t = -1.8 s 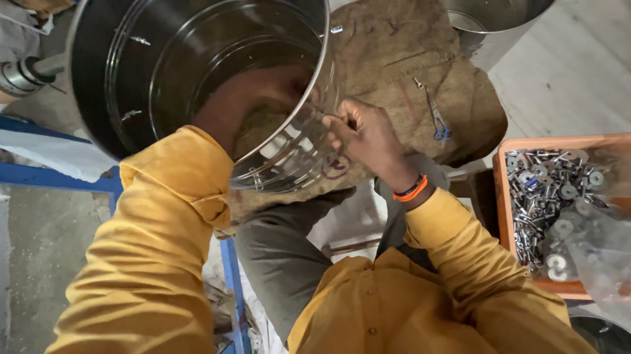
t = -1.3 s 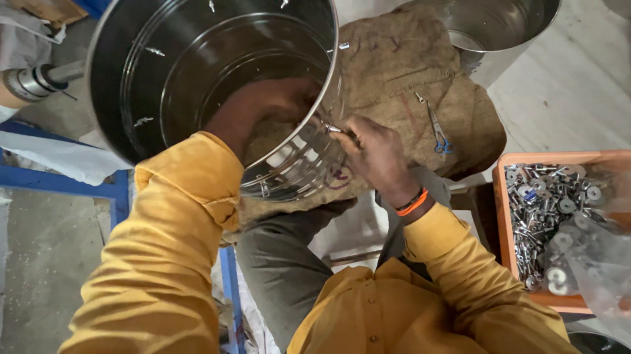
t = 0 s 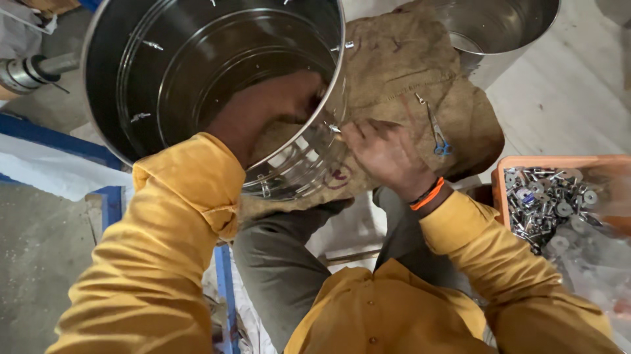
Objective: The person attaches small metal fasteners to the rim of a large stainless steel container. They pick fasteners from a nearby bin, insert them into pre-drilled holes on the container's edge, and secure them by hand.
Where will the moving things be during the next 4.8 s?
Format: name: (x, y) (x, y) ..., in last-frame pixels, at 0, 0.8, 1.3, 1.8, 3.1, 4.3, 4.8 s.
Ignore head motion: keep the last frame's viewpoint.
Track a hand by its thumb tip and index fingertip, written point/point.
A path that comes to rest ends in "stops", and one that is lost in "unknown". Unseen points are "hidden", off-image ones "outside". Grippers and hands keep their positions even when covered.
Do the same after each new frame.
large stainless steel drum: (217, 90) (217, 98) (219, 103) (218, 98) (232, 114) (220, 118) (214, 96)
left hand: (325, 124)/(325, 111) (319, 129)/(328, 112) (323, 127)/(328, 110) (319, 131)/(325, 107) (194, 181)/(176, 154) (304, 139)/(277, 147) (300, 135)/(274, 141)
right hand: (349, 138)/(352, 131) (340, 143)/(354, 132) (342, 132)/(349, 146) (348, 139)/(358, 122) (384, 180)/(378, 190) (344, 131)/(359, 127) (346, 117)/(347, 137)

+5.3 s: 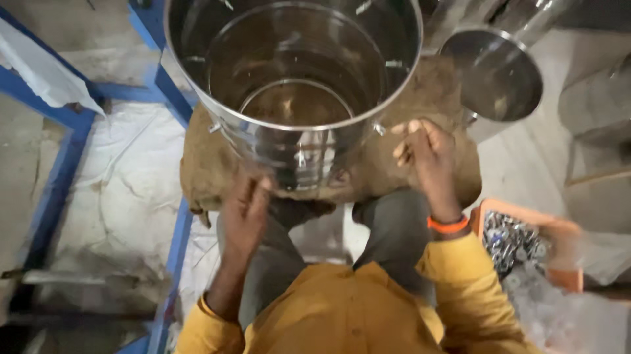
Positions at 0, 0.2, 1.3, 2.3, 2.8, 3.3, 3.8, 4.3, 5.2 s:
large stainless steel drum: (294, 74) (294, 74) (292, 112) (248, 67) (281, 68) (266, 62) (333, 77) (364, 105) (360, 113)
left hand: (266, 188)/(271, 183) (293, 223)/(293, 214) (270, 221)/(272, 217) (311, 135)/(290, 134) (299, 154)/(271, 136) (313, 138)/(287, 134) (313, 140)/(285, 148) (284, 154)/(271, 152) (322, 195)/(317, 212)
right hand: (412, 123)/(394, 131) (364, 152)/(354, 143) (311, 149)/(331, 157) (347, 171)/(340, 168) (361, 177)/(356, 173) (396, 201)/(405, 184) (416, 213)/(424, 200) (453, 228)/(456, 216) (512, 271)/(507, 267)

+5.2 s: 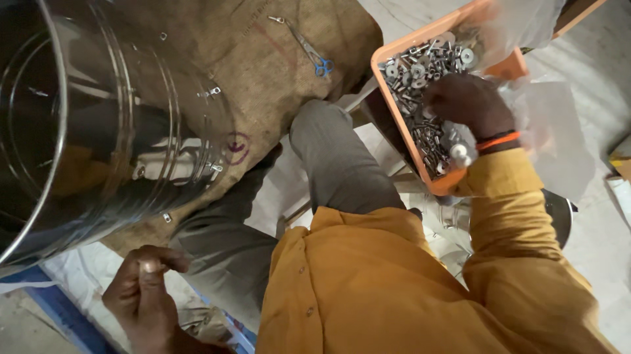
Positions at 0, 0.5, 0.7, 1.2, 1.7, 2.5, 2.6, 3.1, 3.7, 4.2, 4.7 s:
left hand: (148, 260)/(175, 263) (255, 225)/(252, 216) (253, 223)/(250, 214) (257, 225)/(254, 215) (257, 226)/(255, 218) (261, 225)/(258, 218) (260, 225)/(257, 218) (262, 225)/(260, 219) (261, 226)/(258, 220) (278, 224)/(277, 221) (284, 194)/(309, 210)
right hand: (430, 105)/(424, 104) (444, 101)/(437, 98) (452, 90)/(444, 91) (434, 84)/(421, 75) (415, 101)/(418, 87) (428, 106)/(425, 100) (446, 78)/(446, 80) (442, 81)/(446, 76) (411, 95)/(414, 88) (417, 93)/(429, 91) (320, 214)/(317, 202)

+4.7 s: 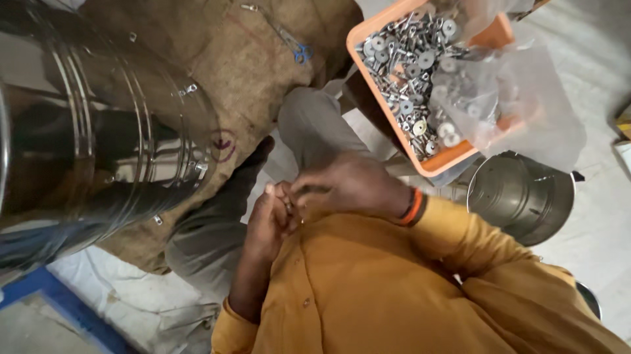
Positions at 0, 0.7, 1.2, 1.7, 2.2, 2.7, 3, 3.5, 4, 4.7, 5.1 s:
small metal eye bolt: hidden hidden hidden hidden hidden hidden hidden (329, 110) (247, 199) (258, 181) (173, 134)
round metal washer: hidden hidden (280, 207) (254, 203) (284, 196) (274, 195) (261, 189) (256, 192) (253, 195) (257, 181) (182, 132)
left hand: (268, 185)/(295, 199) (272, 175)/(283, 187) (270, 191)/(283, 199) (256, 200)/(258, 213) (282, 196)/(286, 210) (273, 195)/(282, 206) (261, 190)/(273, 197) (258, 195)/(257, 197) (258, 192)/(261, 192) (234, 204)/(239, 193) (243, 233)/(240, 218)
right hand: (306, 203)/(302, 191) (432, 54)/(439, 54) (272, 208)/(275, 201) (286, 176)/(285, 172) (291, 195)/(288, 194) (420, 66)/(411, 59) (443, 46)/(430, 44) (334, 101)/(331, 98) (254, 201)/(248, 194) (263, 175)/(260, 171) (189, 133)/(182, 124)

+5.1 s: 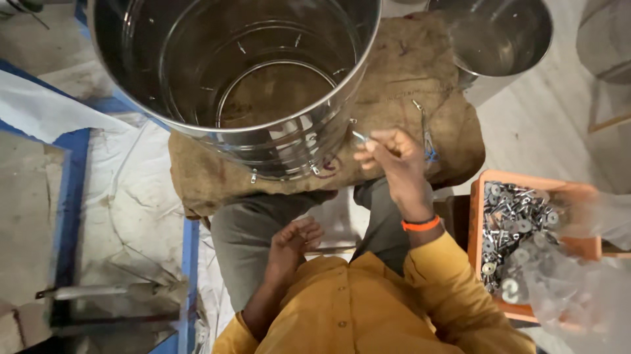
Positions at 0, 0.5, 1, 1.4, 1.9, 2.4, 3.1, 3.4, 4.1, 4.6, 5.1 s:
large stainless steel drum: (242, 71) (242, 71) (242, 71) (242, 71) (242, 71) (242, 71) (254, 55) (252, 53) (255, 55) (252, 57) (250, 60)
small metal eye bolt: (361, 138) (355, 147) (346, 119) (365, 119) (360, 123) (362, 121) (359, 121) (361, 122) (361, 120) stops
round metal washer: (367, 142) (356, 148) (346, 119) (367, 120) (363, 125) (359, 120) (356, 121) (357, 120) hidden hidden hidden
left hand: (305, 233)/(310, 221) (193, 199)/(204, 195) (187, 90)/(195, 78) (253, 70)/(248, 75) (331, 68)/(339, 58) (330, 119)/(347, 107) (340, 118)/(349, 102) (340, 116)/(349, 103) (348, 116)/(355, 100) (351, 114)/(361, 103) (348, 111)/(363, 99)
right hand: (372, 146)/(372, 137) (365, 151)/(364, 145) (359, 121)/(357, 115) (374, 125)/(376, 120) (363, 131)/(369, 125) (362, 127)/(369, 119) (363, 125)/(363, 119) (361, 129)/(365, 118) (363, 125)/(373, 128) (359, 125)/(368, 133) (363, 120)/(368, 134)

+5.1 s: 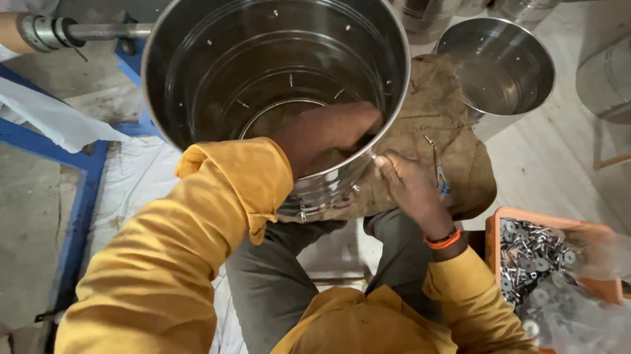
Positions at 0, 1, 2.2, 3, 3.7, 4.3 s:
left hand: (362, 148)/(377, 137) (371, 141)/(377, 134) (375, 133)/(379, 131) (365, 138)/(377, 124) (365, 143)/(379, 133) (365, 142)/(378, 132)
right hand: (378, 160)/(382, 171) (376, 160)/(383, 173) (376, 159)/(384, 174) (376, 157)/(381, 173) (379, 152)/(377, 170) (378, 160)/(392, 163)

